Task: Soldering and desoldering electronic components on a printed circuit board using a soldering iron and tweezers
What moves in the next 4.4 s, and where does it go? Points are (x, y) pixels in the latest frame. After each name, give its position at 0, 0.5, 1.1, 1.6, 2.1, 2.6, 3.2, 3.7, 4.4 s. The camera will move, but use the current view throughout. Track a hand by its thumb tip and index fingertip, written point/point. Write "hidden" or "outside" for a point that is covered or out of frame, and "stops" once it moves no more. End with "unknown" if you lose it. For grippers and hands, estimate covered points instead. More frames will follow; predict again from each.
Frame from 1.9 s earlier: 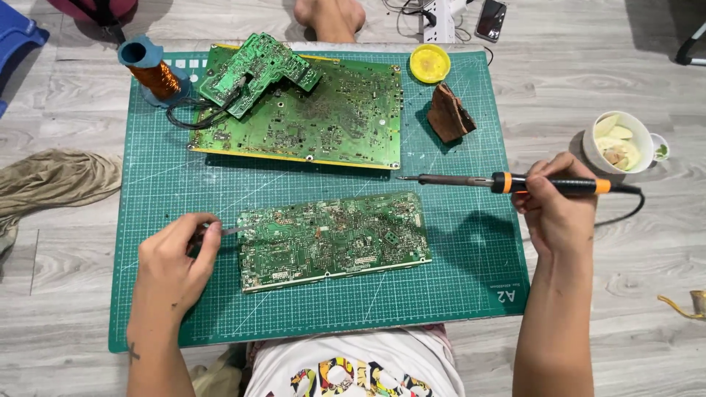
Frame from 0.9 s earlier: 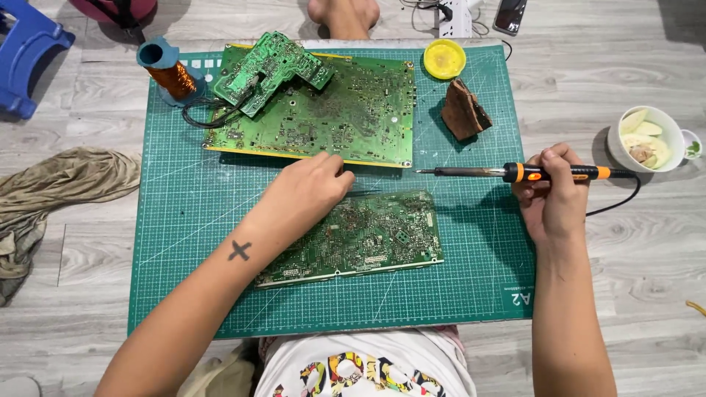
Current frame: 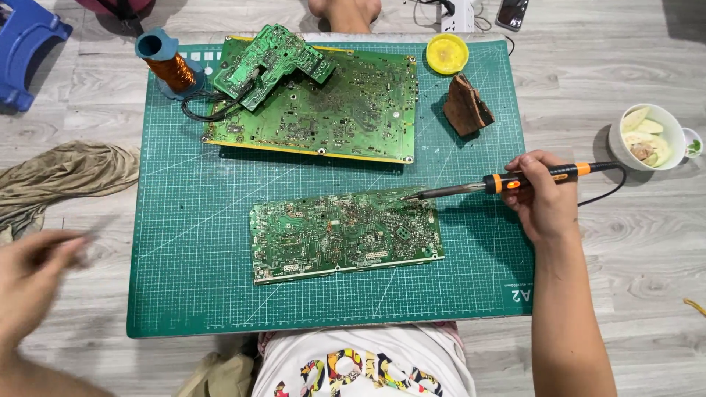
black and orange soldering iron: (502, 182) (489, 185) (488, 187) (487, 186) (487, 186) stops
metal tweezers: (90, 235) (75, 217) (332, 197) (352, 186) (351, 187) (303, 207) (223, 270) (192, 292) (161, 225)
left hand: (75, 242)/(75, 235) (73, 227)/(71, 221) (324, 200)/(316, 192) (342, 186)/(336, 179) (341, 188)/(336, 182) (294, 214)/(292, 204) (211, 284)/(204, 272) (191, 303)/(183, 289) (157, 233)/(155, 226)
right hand: (527, 160)/(518, 168) (514, 163)/(507, 171) (512, 167)/(505, 175) (514, 166)/(508, 174) (512, 167)/(505, 174) (518, 166)/(511, 173) (511, 167)/(504, 174) (515, 161)/(507, 169) (514, 162)/(507, 169)

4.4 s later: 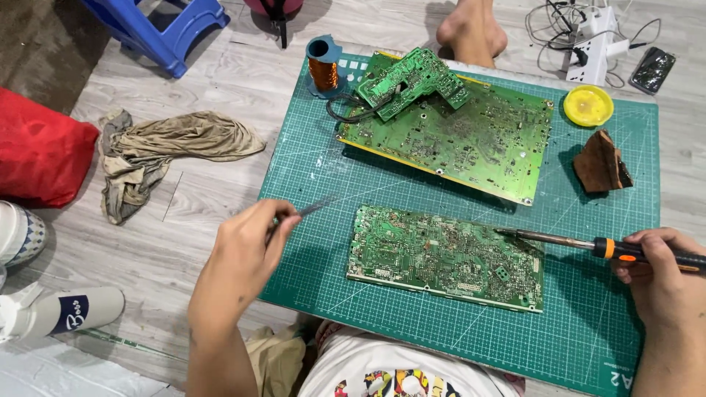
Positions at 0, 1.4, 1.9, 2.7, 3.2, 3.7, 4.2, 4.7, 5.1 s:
black and orange soldering iron: (609, 249) (612, 251) (617, 253) (620, 256) (625, 262) (637, 255) (616, 266) (633, 299) (640, 312)
metal tweezers: (300, 213) (220, 227) (364, 222) (415, 229) (347, 204) stops
left hand: (296, 219)/(295, 212) (213, 235)/(217, 228) (357, 226)/(361, 211) (407, 233)/(410, 222) (343, 207)/(345, 205) (340, 206)/(341, 204) (341, 206)/(342, 205) (343, 206)/(344, 205) (342, 212)/(342, 203)
right hand: (651, 238)/(638, 243) (653, 243)/(645, 247) (655, 245)/(645, 249) (668, 242)/(651, 248) (681, 247)/(656, 255) outside/(659, 251) (703, 279)/(657, 270) outside/(679, 296) outside/(689, 316)

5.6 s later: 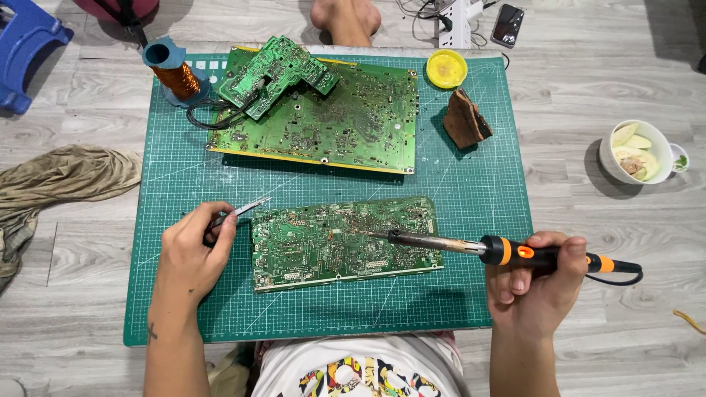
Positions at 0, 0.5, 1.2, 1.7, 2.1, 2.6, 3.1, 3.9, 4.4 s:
black and orange soldering iron: (505, 251) (514, 253) (501, 245) (562, 179) (553, 170) (565, 169) (552, 176) (536, 184) (551, 198)
metal tweezers: (235, 213) (232, 212) (237, 214) (246, 212) (252, 213) (255, 213) (251, 213) (292, 215) (292, 215)
left hand: (233, 220)/(230, 212) (231, 219)/(229, 210) (235, 222)/(233, 212) (236, 221)/(234, 211) (242, 222)/(239, 210) (244, 221)/(242, 211) (240, 214)/(240, 207) (493, 238)/(482, 209) (560, 237)/(549, 236)
right hand: (586, 244)/(540, 244) (595, 247)/(547, 246) (556, 254)/(553, 245) (596, 206)/(601, 196) (611, 204)/(584, 180) (600, 214)/(565, 191) (579, 218)/(571, 199) (567, 219)/(542, 222) (564, 244)/(537, 255)

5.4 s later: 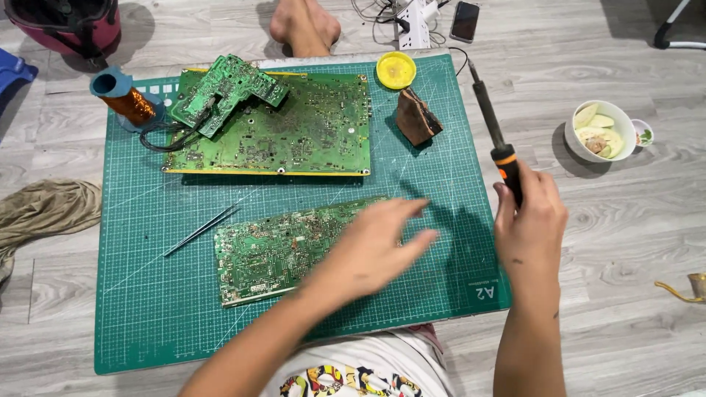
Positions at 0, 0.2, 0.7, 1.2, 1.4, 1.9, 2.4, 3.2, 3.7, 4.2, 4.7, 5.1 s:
black and orange soldering iron: (504, 158) (472, 153) (455, 151) (453, 150) (454, 150) (456, 149) (455, 149) (449, 147) (469, 142) (430, 201) (406, 217) (410, 210)
metal tweezers: (202, 230) (202, 230) (202, 230) (202, 230) (202, 230) (202, 230) (202, 230) (202, 230) (202, 230) (198, 226) (190, 227) (185, 228)
left hand: (428, 228)/(419, 200) (296, 201)/(292, 182) (210, 228)/(206, 210) (209, 229)/(205, 213) (206, 228)/(205, 212) (205, 223)/(208, 215) (207, 223)/(209, 215) (204, 224)/(205, 216) (203, 225)/(205, 217) (204, 226)/(206, 222) (215, 232)/(213, 225) (216, 231)/(215, 224)
right hand: (493, 182)/(509, 160) (473, 177)/(482, 155) (461, 173)/(466, 152) (459, 176)/(470, 160) (459, 175)/(469, 161) (463, 170)/(470, 159) (458, 175)/(470, 159) (456, 169)/(462, 155) (475, 162)/(484, 150) (445, 213)/(440, 197) (423, 223)/(420, 209) (427, 211)/(423, 201)

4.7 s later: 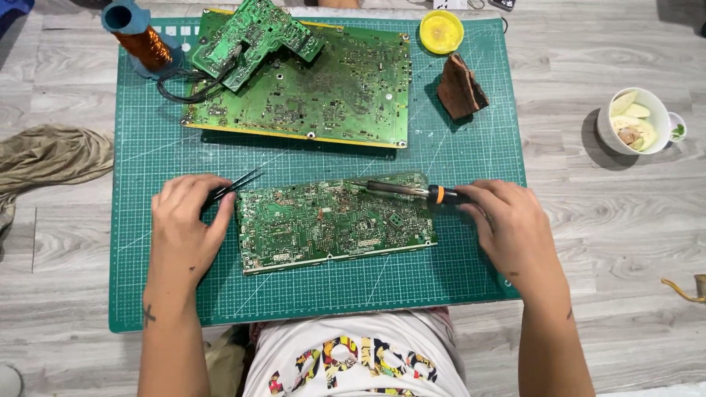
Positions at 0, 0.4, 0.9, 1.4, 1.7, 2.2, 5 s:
black and orange soldering iron: (441, 195) (449, 188) (446, 182) (444, 190) (453, 208) (463, 216) (413, 209)
metal tweezers: (231, 187) (230, 186) (228, 187) (226, 191) (221, 193) (217, 193) hidden
left hand: (234, 193)/(232, 186) (236, 193)/(234, 185) (224, 192)/(230, 184) (223, 194)/(230, 185) (221, 203)/(223, 187) (217, 205)/(218, 187) (419, 217)/(451, 209)
right hand: (459, 204)/(457, 187) (469, 191)/(466, 180) (469, 187)/(466, 176) (466, 195)/(462, 182) (478, 224)/(478, 202) (487, 233)/(489, 210) (501, 93)/(519, 71)

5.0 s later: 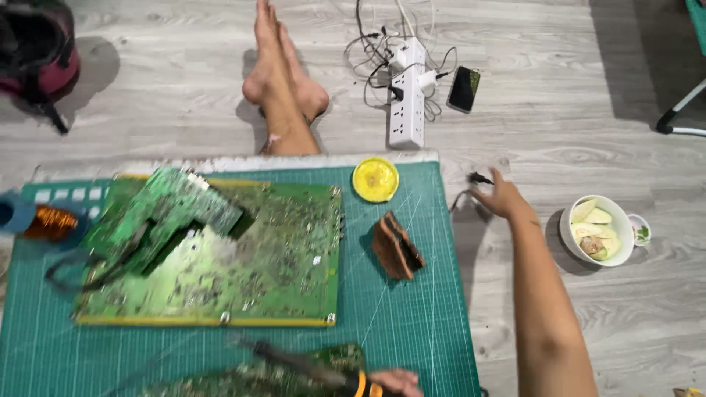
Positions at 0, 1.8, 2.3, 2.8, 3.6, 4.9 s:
black and orange soldering iron: (359, 384) (451, 391) outside (400, 388) (410, 358) (401, 369)
right hand: (474, 192)/(493, 167) (499, 396)/(508, 383) outside/(519, 389) (429, 371)/(437, 367) (436, 338)/(425, 340) (416, 356)/(410, 362)

